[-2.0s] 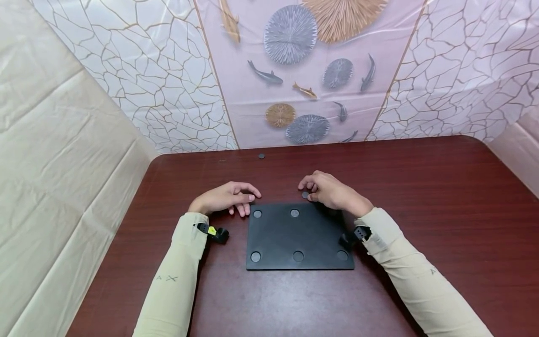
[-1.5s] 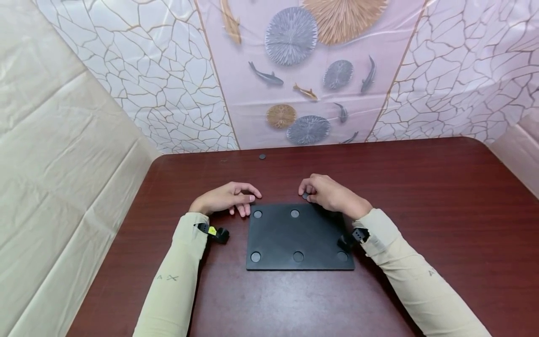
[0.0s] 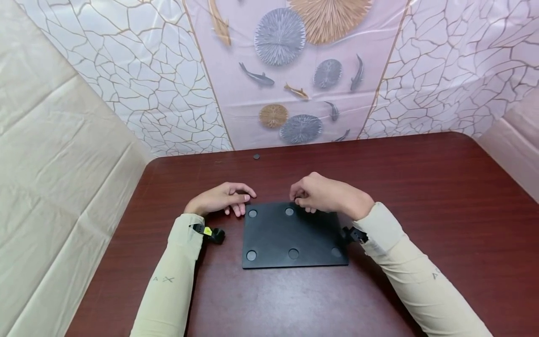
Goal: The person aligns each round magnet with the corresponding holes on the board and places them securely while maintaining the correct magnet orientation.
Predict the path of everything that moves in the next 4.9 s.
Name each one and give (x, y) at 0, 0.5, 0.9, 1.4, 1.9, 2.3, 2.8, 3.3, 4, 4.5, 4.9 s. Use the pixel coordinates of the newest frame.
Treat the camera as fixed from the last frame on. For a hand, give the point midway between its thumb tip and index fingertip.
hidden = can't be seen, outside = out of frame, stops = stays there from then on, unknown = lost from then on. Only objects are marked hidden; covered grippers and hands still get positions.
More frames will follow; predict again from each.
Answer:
small round gray magnet: (295, 199) (304, 199) (303, 203) (311, 219) (321, 236) (327, 241) (332, 248) (335, 250) stops
right hand: (300, 202) (307, 203) (308, 205) (316, 220) (328, 233) (331, 236) (335, 244) (341, 245) (338, 243) (328, 221) (328, 204)

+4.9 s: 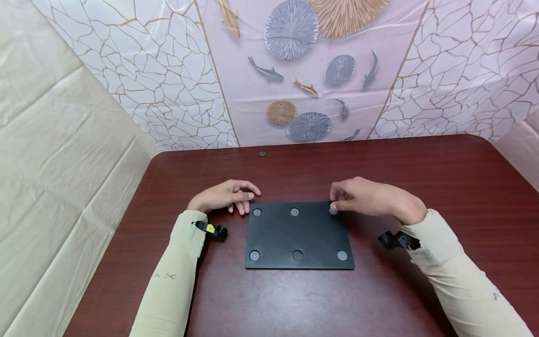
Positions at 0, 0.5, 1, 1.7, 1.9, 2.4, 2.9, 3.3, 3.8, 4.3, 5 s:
left hand: (263, 196) (262, 195) (263, 196) (263, 194) (260, 183) (258, 161) (264, 155) (268, 156) (267, 159) (266, 156) (268, 163)

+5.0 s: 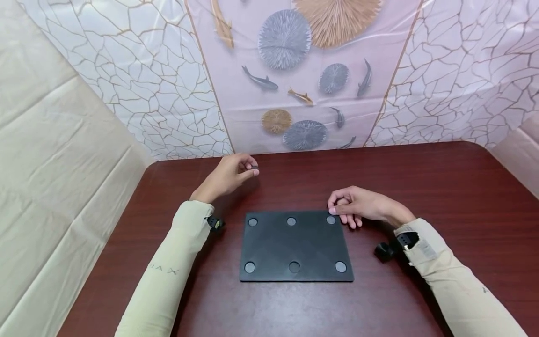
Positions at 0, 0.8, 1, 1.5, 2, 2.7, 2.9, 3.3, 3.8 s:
small round gray magnet: (254, 168) (249, 172) (248, 172) (251, 177) (260, 184) (267, 202) (270, 207) (276, 223) (281, 237)
left hand: (263, 171) (257, 175) (256, 175) (258, 179) (265, 187) (273, 204) (275, 209) (282, 224) (286, 237)

